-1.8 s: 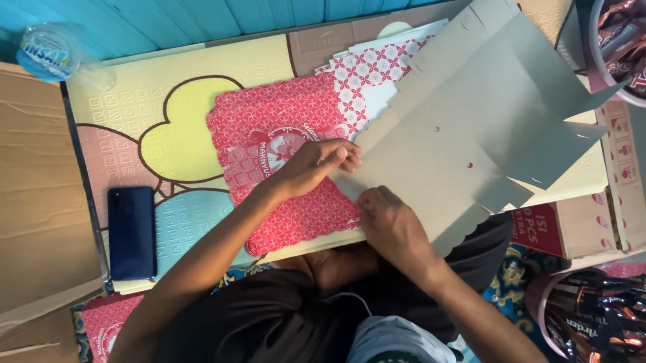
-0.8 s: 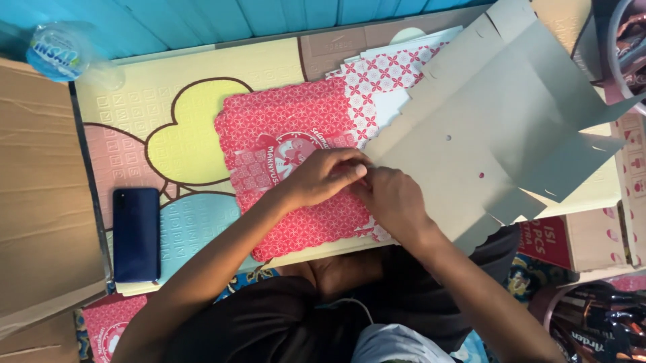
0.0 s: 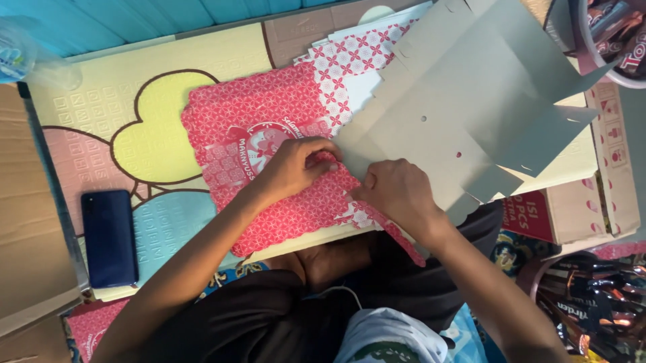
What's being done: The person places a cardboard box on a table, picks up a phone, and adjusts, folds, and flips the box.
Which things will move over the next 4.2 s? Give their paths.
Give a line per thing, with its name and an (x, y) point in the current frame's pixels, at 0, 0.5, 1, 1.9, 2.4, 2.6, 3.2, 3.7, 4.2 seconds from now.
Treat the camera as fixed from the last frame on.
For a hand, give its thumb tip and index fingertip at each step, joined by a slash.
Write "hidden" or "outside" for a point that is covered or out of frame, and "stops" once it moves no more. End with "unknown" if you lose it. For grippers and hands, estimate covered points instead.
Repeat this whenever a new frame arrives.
flat cardboard box with pink print: (459, 123) (455, 126) (456, 129) (451, 127) (452, 129) (451, 129) (454, 132) stops
left hand: (337, 171)/(341, 162) (335, 172)/(336, 162) (337, 170)/(340, 165) (331, 162)/(338, 166) (332, 163)/(338, 167) (331, 163)/(338, 165) (332, 168)/(337, 175) (332, 167)/(334, 176) (332, 170)/(340, 168)
right hand: (351, 194)/(371, 196) (397, 236)/(412, 229) (386, 256)/(389, 252) (398, 246)/(396, 246) (397, 238)/(409, 235) (370, 242)/(387, 237) (362, 215)/(378, 206) (349, 209)/(361, 200) (334, 179)/(350, 188)

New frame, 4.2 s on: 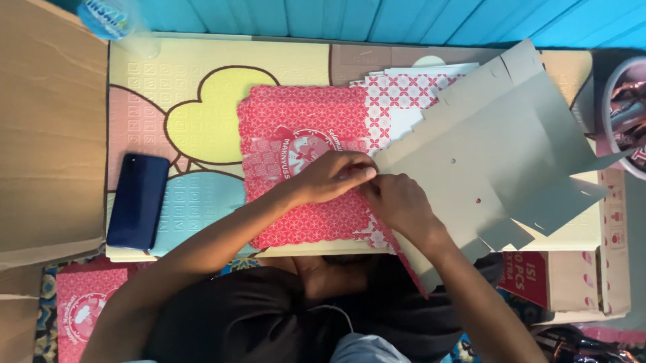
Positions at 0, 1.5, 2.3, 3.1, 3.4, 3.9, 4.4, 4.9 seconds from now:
flat cardboard box with pink print: (482, 167) (383, 170) (388, 168) (382, 184) (384, 186) (385, 188) (388, 185) (391, 191)
left hand: (372, 175)/(375, 177) (241, 149)/(271, 119) (268, 149)/(298, 107) (283, 150)/(302, 106) (292, 145)/(303, 100) (313, 131)/(312, 82) (340, 139)/(326, 93) (349, 123)/(336, 85)
right hand: (364, 187)/(375, 200) (304, 214)/(284, 182) (301, 211)/(293, 172) (321, 185)/(306, 144) (313, 179)/(302, 133) (327, 170)/(314, 118) (333, 163)/(317, 108) (334, 170)/(317, 114)

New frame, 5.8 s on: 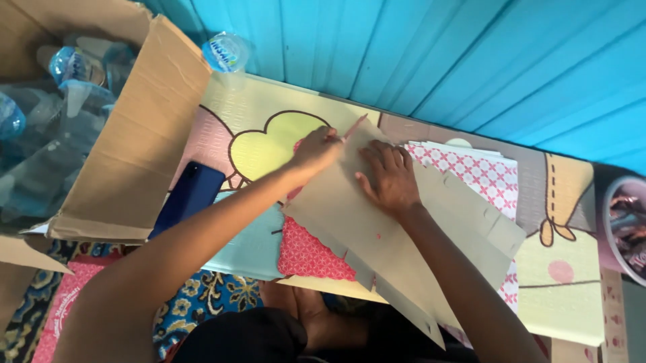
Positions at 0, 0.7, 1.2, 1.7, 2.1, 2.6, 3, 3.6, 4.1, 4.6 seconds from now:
flat cardboard box with pink print: (402, 224) (436, 235) (460, 225) outside (418, 151) (437, 172) (394, 193) (351, 201) (327, 190) (327, 189)
left hand: (346, 142)/(339, 133) (390, 177)/(383, 158) (342, 165)/(381, 162) (281, 322)/(273, 298) (390, 218)/(388, 187) (387, 243)/(411, 195) (348, 274)/(363, 226) (288, 243)/(298, 198) (362, 232)/(370, 205) (443, 197)/(422, 192)
right hand: (357, 178)/(362, 151) (383, 214)/(368, 210) (469, 206)/(449, 219) outside/(587, 286) (563, 226)/(475, 230) (561, 187)/(550, 163) (497, 245)/(495, 232) (437, 276)/(444, 267) (397, 279)/(403, 260) (395, 281)/(405, 256)

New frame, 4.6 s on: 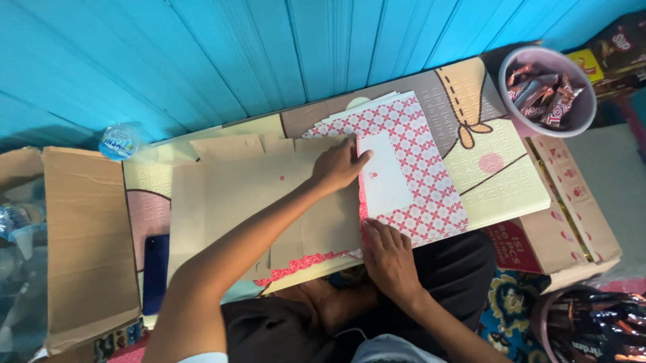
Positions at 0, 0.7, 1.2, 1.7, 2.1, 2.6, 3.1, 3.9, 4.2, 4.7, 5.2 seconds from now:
left hand: (371, 151)/(355, 155) (361, 155)/(351, 147) (359, 150)/(351, 148) (357, 153)/(351, 153) (354, 153)/(350, 154) (353, 152)/(350, 155) (352, 148)/(350, 152) stops
right hand: (368, 248)/(365, 222) (349, 181)/(359, 163) (349, 180)/(358, 163) (338, 171)/(355, 150) (336, 176)/(356, 154) (338, 180)/(356, 157) (338, 187)/(355, 162) (340, 196)/(356, 170) (340, 203)/(358, 174) (339, 216)/(358, 184) (343, 226)/(362, 191)

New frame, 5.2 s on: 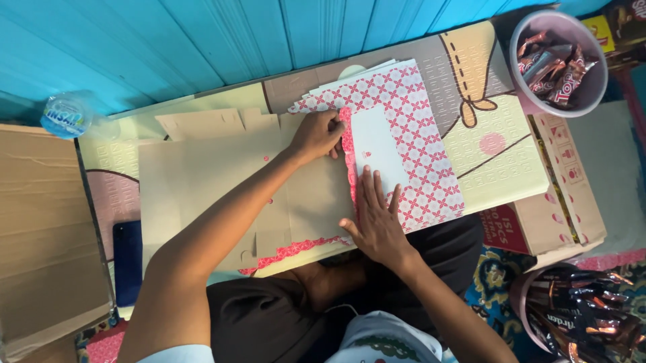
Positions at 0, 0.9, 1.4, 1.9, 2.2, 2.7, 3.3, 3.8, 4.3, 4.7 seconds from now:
right hand: (336, 218)/(357, 178) (338, 237)/(358, 191) (338, 248)/(358, 200) (338, 241)/(353, 195) (338, 230)/(356, 185) (335, 219)/(352, 176) (333, 204)/(347, 161) (329, 189)/(344, 152) (328, 173)/(344, 140) (320, 165)/(338, 129)

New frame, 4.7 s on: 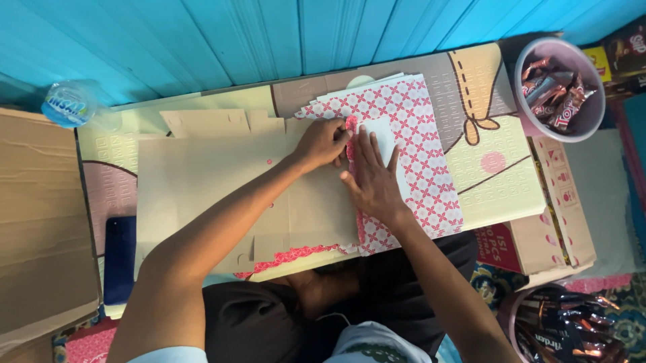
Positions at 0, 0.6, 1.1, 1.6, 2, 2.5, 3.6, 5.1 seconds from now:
flat cardboard box with pink print: (249, 190) (245, 194) (248, 193) (287, 180) (286, 180) (284, 178) (285, 184) (272, 185)
dark blue smartphone: (120, 259) (120, 259) (120, 259) (145, 244) (126, 291) (255, 268) (166, 220) (124, 257)
left hand: (350, 135)/(348, 138) (349, 137)/(347, 141) (142, 207)/(131, 184) (149, 264)/(99, 255) outside/(43, 315) outside/(206, 238) (172, 247)/(136, 204) (391, 134)/(374, 143)
right hand: (335, 171)/(352, 137) (327, 173)/(346, 133) (347, 175)/(345, 138) (388, 162)/(386, 142) (390, 162)/(383, 158) (382, 167)/(383, 144) (379, 166)/(382, 143) (385, 157)/(382, 140)

